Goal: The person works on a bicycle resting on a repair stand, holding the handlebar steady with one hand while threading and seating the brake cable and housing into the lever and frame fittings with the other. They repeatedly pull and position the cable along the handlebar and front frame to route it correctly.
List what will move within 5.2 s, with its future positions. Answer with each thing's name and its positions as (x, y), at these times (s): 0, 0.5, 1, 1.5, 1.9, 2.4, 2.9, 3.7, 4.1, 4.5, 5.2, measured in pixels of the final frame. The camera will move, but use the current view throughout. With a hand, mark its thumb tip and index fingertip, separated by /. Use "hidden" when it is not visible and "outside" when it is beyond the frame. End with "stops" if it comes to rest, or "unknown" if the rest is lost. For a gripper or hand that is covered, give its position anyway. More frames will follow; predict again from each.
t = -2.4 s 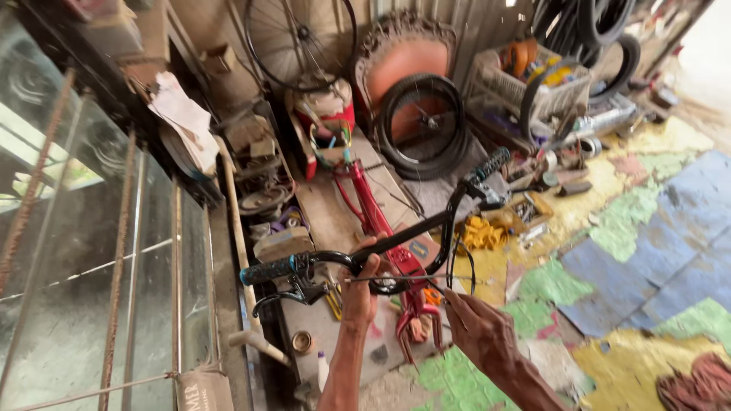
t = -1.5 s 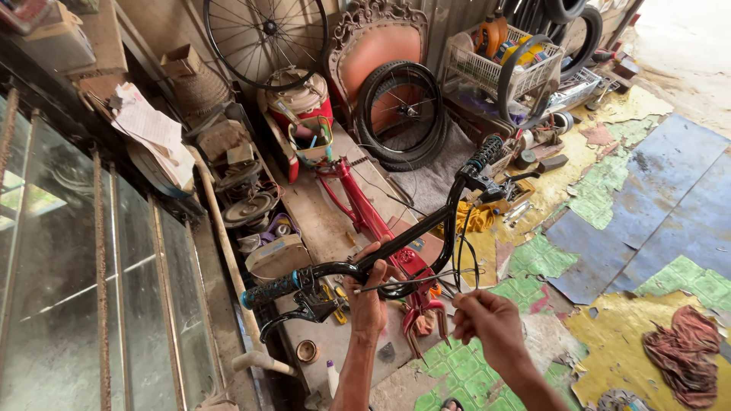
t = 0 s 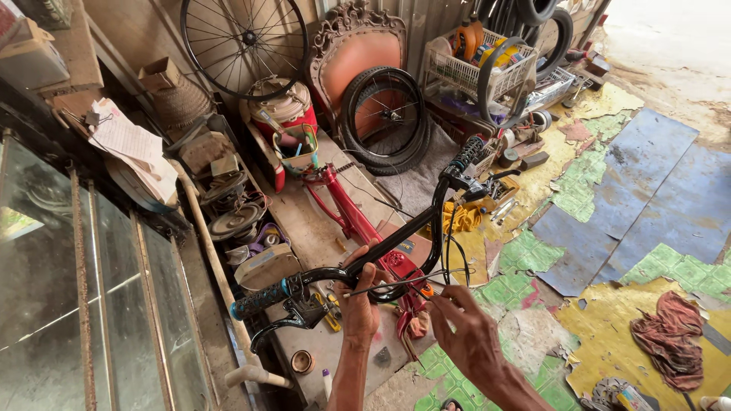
black bicycle handlebar: (392, 242) (268, 340) (221, 349) (196, 333) (165, 335) (122, 353) (99, 365) (48, 362) (50, 341) (35, 333) (29, 322)
metal hex key: (424, 295) outside outside (259, 379) (222, 396) outside outside (118, 410) (108, 408) (113, 382) (97, 377)
left hand: (372, 265)/(369, 248) (236, 374)/(243, 344) (190, 375)/(201, 345) (160, 361)/(170, 335) (131, 366)/(145, 340) (96, 380)/(112, 353) (69, 396)/(84, 368) (15, 392)/(31, 366) (18, 368)/(33, 346) (3, 360)/(22, 337) outside/(18, 326)
right hand: (430, 307)/(431, 300) outside outside (269, 379)/(264, 393) (218, 408)/(234, 407) outside outside outside outside (117, 397)/(123, 409) (101, 388)/(105, 382)

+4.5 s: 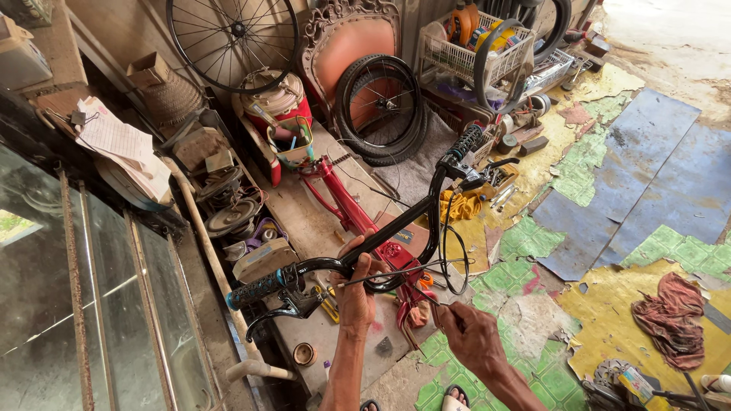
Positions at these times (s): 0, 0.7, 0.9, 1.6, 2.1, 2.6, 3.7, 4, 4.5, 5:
black bicycle handlebar: (386, 232) (372, 222) (368, 229) (358, 237) (348, 231) (326, 232) (310, 236) (309, 228) (299, 222) (290, 219)
metal hex key: (427, 297) (410, 291) (406, 296) (407, 304) (392, 303) (379, 302) (360, 292) (363, 285) (349, 278) (350, 277)
left hand: (366, 258)/(362, 239) (352, 246)/(350, 230) (347, 253)/(345, 235) (339, 262)/(337, 244) (327, 255)/(326, 238) (304, 257)/(304, 240) (286, 259)/(287, 242) (287, 251)/(287, 235) (278, 246)/(279, 229) (269, 242)/(270, 226)
right hand: (442, 310)/(448, 323) (424, 301)/(418, 296) (412, 313)/(415, 305) (428, 299)/(418, 317) (399, 320)/(409, 313) (389, 314)/(386, 320) (368, 306)/(372, 305) (374, 291)/(366, 301) (350, 300)/(361, 284) (368, 282)/(359, 288)

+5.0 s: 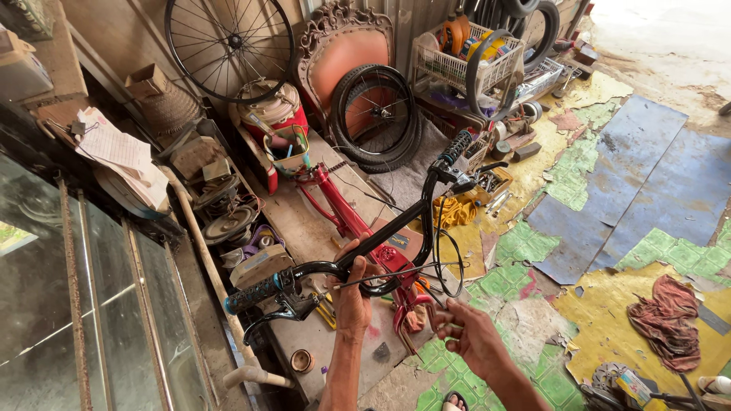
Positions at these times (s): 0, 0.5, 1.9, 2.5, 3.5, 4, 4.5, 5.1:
black bicycle handlebar: (380, 235) (380, 229) (377, 228) (372, 229) (370, 236) (374, 241) (381, 249) (380, 252)
metal hex key: (433, 297) (430, 291) (422, 279) (420, 269) (416, 280) (420, 285) (423, 295) (432, 295)
left hand: (361, 260)/(357, 243) (360, 253)/(356, 237) (357, 252)/(354, 237) (352, 253)/(350, 237) (350, 262)/(346, 245) (354, 266)/(350, 249) (359, 274)/(354, 255) (359, 278)/(356, 259)
right hand: (454, 302)/(443, 308) (445, 302)/(439, 315) (436, 295)/(436, 284) (432, 274)/(433, 267) (422, 296)/(423, 286) (430, 293)/(431, 297) (427, 311)/(429, 304) (451, 291)/(439, 309)

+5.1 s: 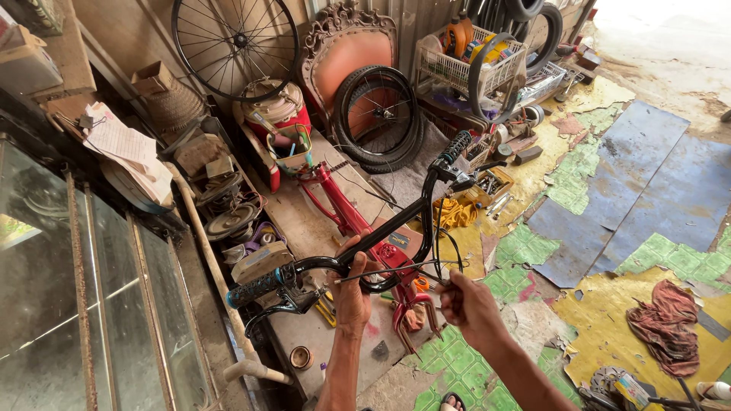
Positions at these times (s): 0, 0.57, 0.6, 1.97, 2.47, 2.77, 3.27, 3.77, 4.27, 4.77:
black bicycle handlebar: (382, 232) (384, 230) (384, 230) (385, 226) (384, 225) (386, 228) (386, 231) (390, 228) (390, 232) (401, 233)
metal hex key: (432, 277) (432, 281) (430, 281) (432, 273) (430, 273) (428, 279) (432, 287) (429, 290) (428, 299) (433, 299)
left hand: (360, 256)/(357, 239) (364, 254)/(360, 237) (363, 254)/(359, 237) (365, 249)/(362, 234) (364, 250)/(361, 234) (366, 252)/(362, 236) (365, 253)/(362, 237) (370, 251)/(366, 235) (369, 255)/(365, 239) (380, 257)/(376, 240)
right hand: (452, 273)/(439, 291) (447, 291)/(441, 302) (446, 290)/(439, 302) (444, 289)/(446, 282) (443, 284)/(438, 281) (432, 296)/(436, 281) (441, 299)/(440, 290) (439, 302)/(439, 289) (437, 318)/(437, 307) (443, 320)/(441, 313)

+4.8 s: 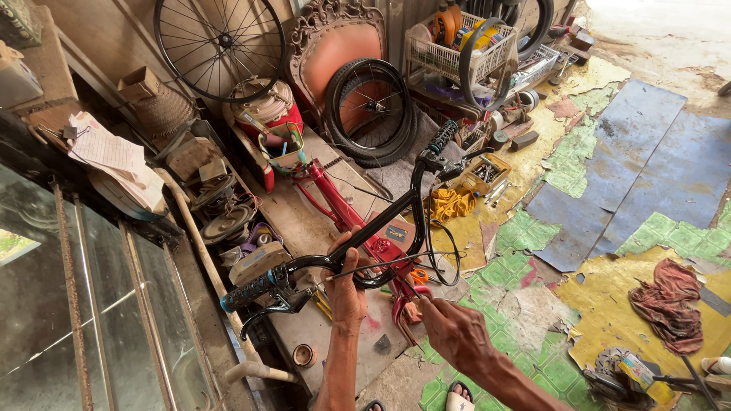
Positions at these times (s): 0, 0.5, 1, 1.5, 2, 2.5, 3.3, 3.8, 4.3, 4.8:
black bicycle handlebar: (373, 226) (371, 227) (376, 230) (382, 226) (397, 221) (412, 224) (374, 237) (390, 240) (402, 242) (388, 243)
metal hex key: (412, 290) (410, 292) (417, 296) (422, 288) (439, 284) (457, 285) (433, 304) (431, 306) (439, 308) (443, 314)
left hand: (353, 252)/(349, 235) (350, 252)/(346, 235) (354, 257)/(350, 238) (362, 250)/(357, 233) (376, 247)/(369, 231) (393, 252)/(381, 236) (348, 263)/(346, 248) (367, 270)/(359, 251) (383, 274)/(371, 256) (362, 270)/(359, 254)
right hand: (423, 311)/(421, 304) (420, 303)/(419, 298) (428, 309)/(424, 295) (447, 308)/(438, 288) (459, 308)/(456, 289) (472, 309)/(468, 290) (446, 329)/(444, 310) (448, 338)/(444, 313) (456, 341)/(451, 314) (460, 346)/(456, 321)

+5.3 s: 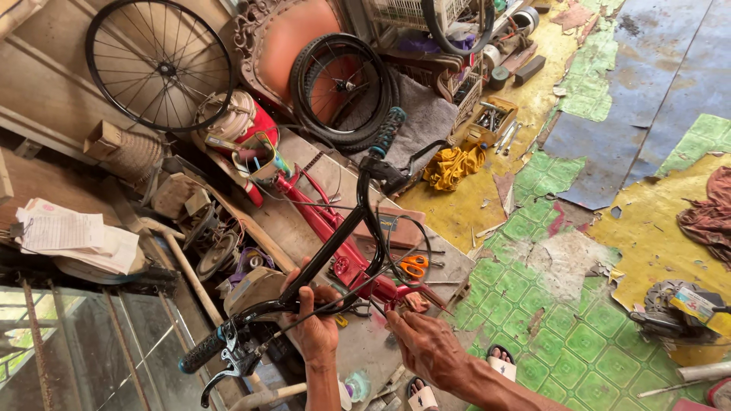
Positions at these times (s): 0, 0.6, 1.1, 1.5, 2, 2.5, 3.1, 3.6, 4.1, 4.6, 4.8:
black bicycle handlebar: (326, 252) (312, 258) stops
metal hex key: (379, 308) (376, 315) (375, 318) (370, 323) (377, 318) (377, 317) (374, 326) (385, 325) (379, 315) stops
left hand: (305, 290)/(297, 270) (290, 299)/(287, 276) (286, 295)/(286, 272) (285, 296)/(285, 271) (284, 295)/(285, 269) (285, 297)/(286, 271) (287, 296)/(289, 269) (287, 298)/(287, 275) (289, 293)/(287, 271) stops
right hand: (399, 333)/(389, 311) (385, 330)/(384, 335) (388, 324)/(386, 323) (370, 345)/(377, 326) (396, 308)/(385, 317) (389, 316)/(383, 309) (386, 331)/(386, 317) (396, 340)/(399, 328) (393, 323)/(383, 343) (379, 352)/(384, 327) (393, 314)/(393, 326)

